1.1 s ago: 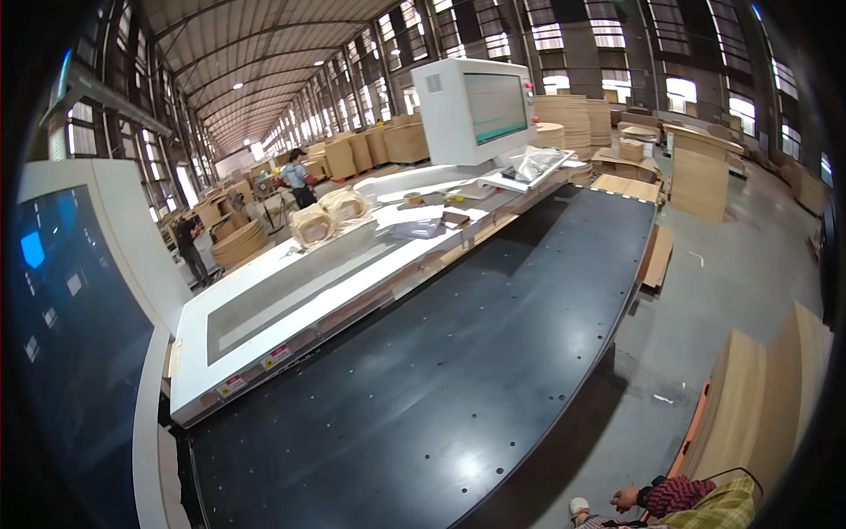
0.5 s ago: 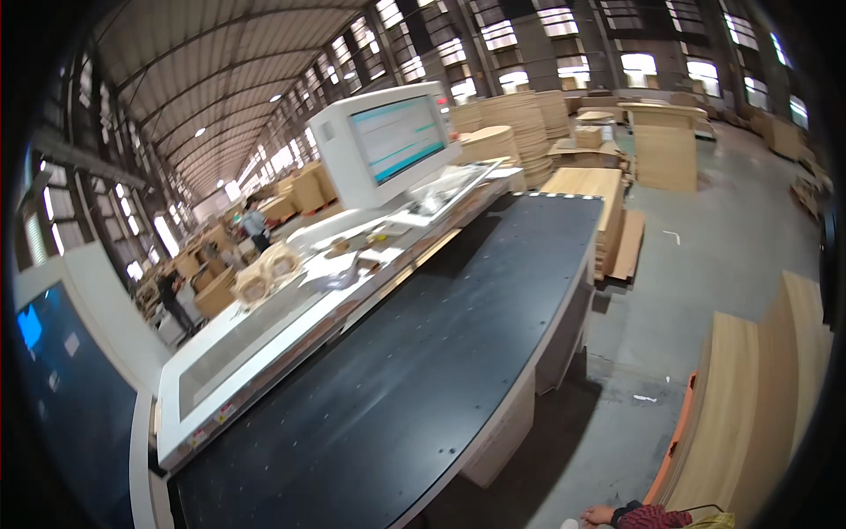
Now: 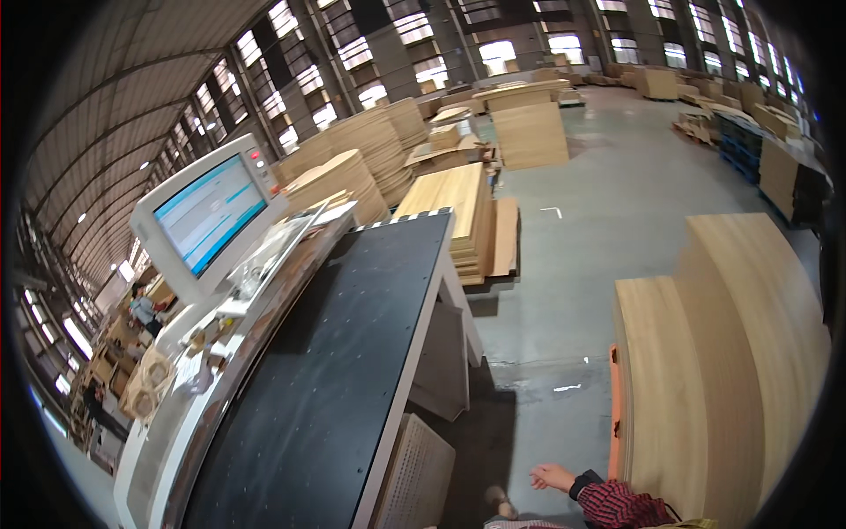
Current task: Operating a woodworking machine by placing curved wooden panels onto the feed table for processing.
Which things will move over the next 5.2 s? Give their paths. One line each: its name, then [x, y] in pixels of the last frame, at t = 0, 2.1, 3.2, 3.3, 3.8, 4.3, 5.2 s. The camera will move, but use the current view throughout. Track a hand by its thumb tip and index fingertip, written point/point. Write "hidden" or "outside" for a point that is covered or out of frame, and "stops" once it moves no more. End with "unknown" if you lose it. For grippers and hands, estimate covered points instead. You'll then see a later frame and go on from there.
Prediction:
long light wooden panel: hidden hidden [344, 202] [344, 202] [344, 202] [344, 202] [287, 323]
left hand: [435, 528]/outside [494, 284]/[498, 287] [482, 295]/[485, 295] [480, 288]/[485, 289] [474, 261]/[475, 266] [482, 247]/[481, 248] [316, 390]/[297, 389]
right hand: [534, 472]/[531, 480] [578, 288]/[577, 292] [512, 266]/[511, 270] [520, 276]/[517, 279] [506, 269]/[508, 276] [527, 275]/[530, 281] [506, 308]/[507, 315]

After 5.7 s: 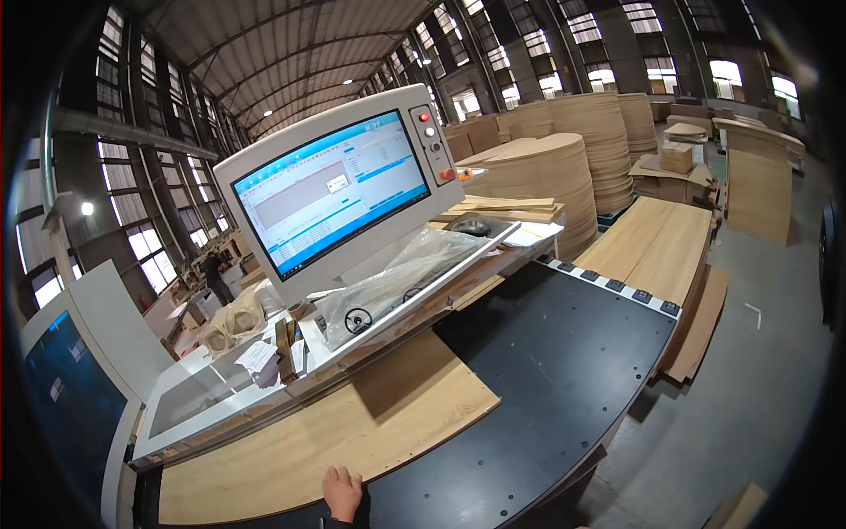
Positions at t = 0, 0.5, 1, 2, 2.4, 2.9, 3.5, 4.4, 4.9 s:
long light wooden panel: [317, 446] [425, 478] [513, 499] [562, 475] [654, 468] hidden hidden hidden hidden
left hand: [359, 478]/[347, 474] outside/[425, 514] outside [341, 459]/[336, 470] [362, 456]/[351, 465] [543, 426]/[521, 435] unknown
right hand: outside outside outside outside [630, 520]/[619, 514] unknown

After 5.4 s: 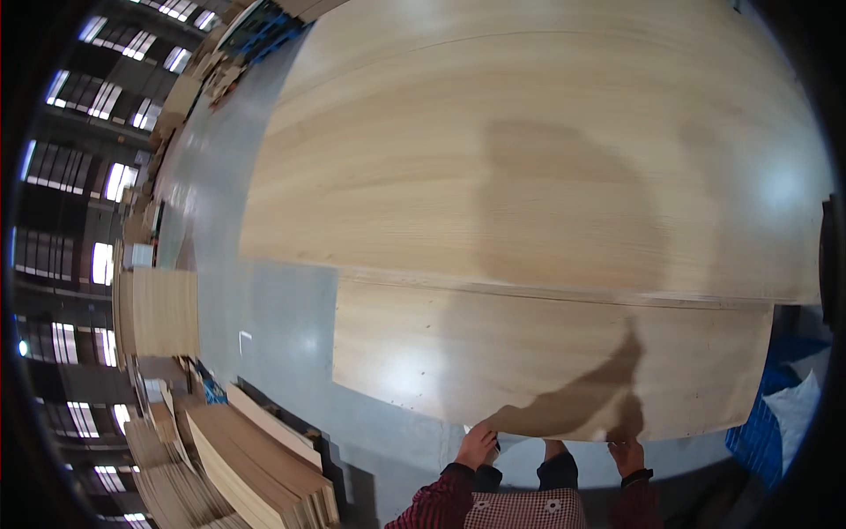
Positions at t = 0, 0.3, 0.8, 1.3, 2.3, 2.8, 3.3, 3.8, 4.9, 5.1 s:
long light wooden panel: [549, 364] [745, 299] stops
long light wooden panel: [238, 476] [238, 476] [238, 476] [238, 476] [244, 485] [239, 481] [227, 473] [206, 450] [195, 433] [213, 429]
left hand: [481, 429]/[490, 421] [456, 443]/[465, 437] [334, 524]/[341, 521] outside [317, 498]/[319, 496] [301, 492]/[308, 490] [298, 504]/[303, 502] [259, 465]/[264, 460] [216, 436]/[215, 433] [214, 433]/[213, 430]
right hand: [615, 444]/[619, 432] [588, 430]/[587, 431] [359, 440]/[365, 440] [308, 479]/[315, 478] [280, 483]/[284, 481] [266, 473]/[271, 472] [241, 467]/[246, 466] [200, 446]/[203, 443] [191, 394]/[197, 391] [205, 362]/[208, 354]

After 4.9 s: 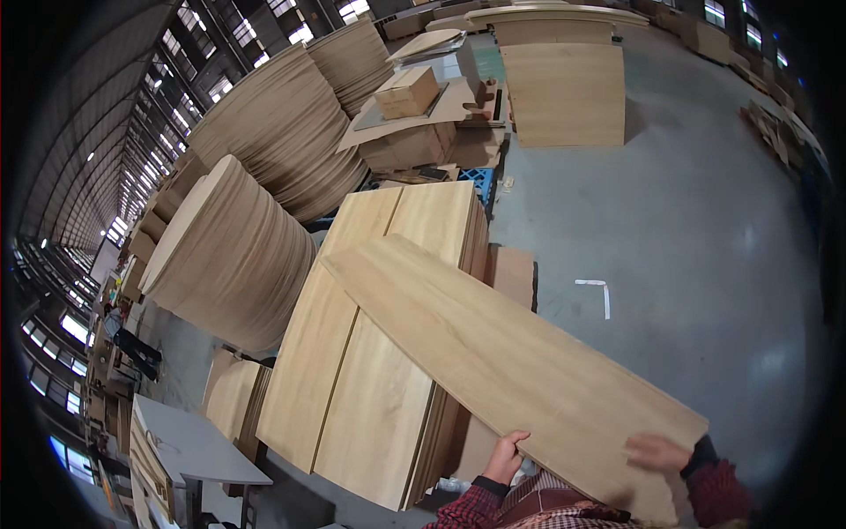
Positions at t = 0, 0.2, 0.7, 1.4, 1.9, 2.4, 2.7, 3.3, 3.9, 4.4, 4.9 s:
long light wooden panel: [516, 370] [507, 362] [518, 316] [417, 368] outside outside outside hidden hidden hidden hidden
left hand: [528, 446]/[531, 437] [538, 454]/[541, 441] [468, 370]/[474, 364] [474, 441]/[465, 429] outside outside unknown
right hand: [636, 461]/[632, 446] [643, 368]/[650, 361] [649, 294]/[659, 306] [618, 238]/[629, 243] [487, 331]/[504, 327] [304, 500]/[323, 487] [243, 528]/[252, 519] outside unknown

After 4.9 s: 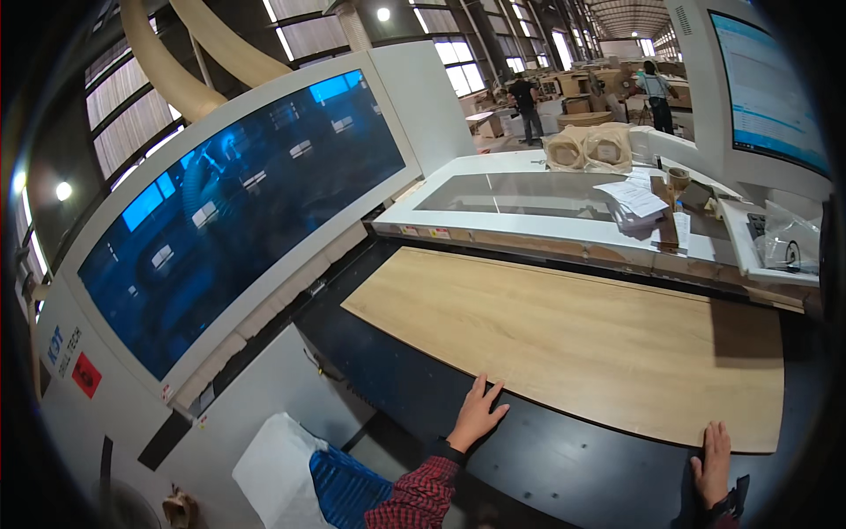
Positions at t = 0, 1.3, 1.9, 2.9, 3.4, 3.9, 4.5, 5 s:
long light wooden panel: [582, 341] [472, 293] [447, 287] [447, 285] [444, 288] [438, 285] [513, 306] hidden
left hand: [506, 406]/[501, 380] [430, 334]/[425, 318] [350, 343]/[351, 330] [346, 354]/[347, 345] [347, 359]/[349, 351] [346, 357]/[348, 350] [406, 427]/[417, 430] outside
right hand: [696, 467]/[708, 431] [587, 390]/[592, 363] [479, 331]/[478, 314] [487, 345]/[487, 325] [474, 349]/[478, 327] [468, 347]/[473, 326] [427, 428]/[438, 420] outside

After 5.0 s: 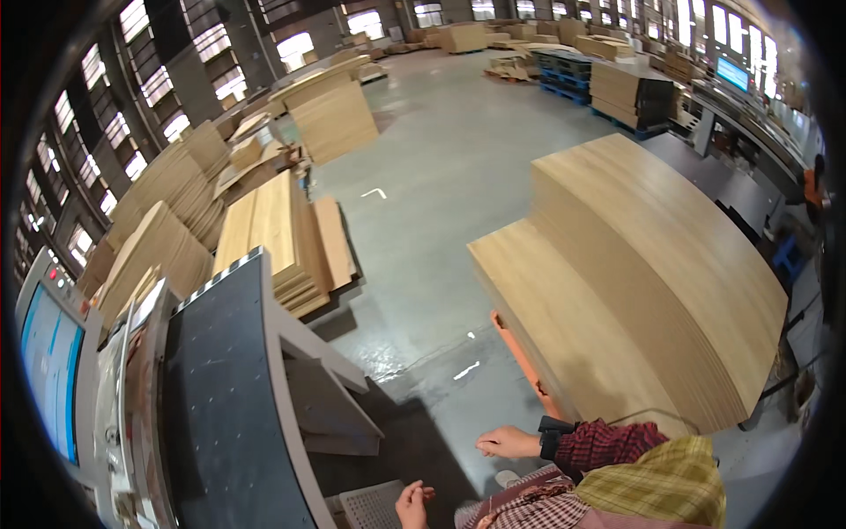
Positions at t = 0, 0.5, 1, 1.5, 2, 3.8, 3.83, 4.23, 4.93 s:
long light wooden panel: [575, 324] [575, 324] [575, 324] [575, 324] [575, 305] [482, 192] [482, 192] [482, 192] hidden
left hand: [417, 490]/[422, 484] [380, 415]/[383, 417] [401, 281]/[401, 286] [445, 254]/[445, 255] [483, 248]/[485, 251] [378, 258]/[381, 266] [368, 259]/[370, 267] [341, 259]/[344, 265] [306, 265]/[310, 263]
right hand: [481, 450]/[480, 452] [544, 435]/[549, 433] [497, 354]/[491, 358] [509, 320]/[504, 325] [532, 350]/[525, 349] [496, 248]/[498, 253] [480, 245]/[482, 249] [435, 227]/[436, 230] [339, 200]/[341, 203]

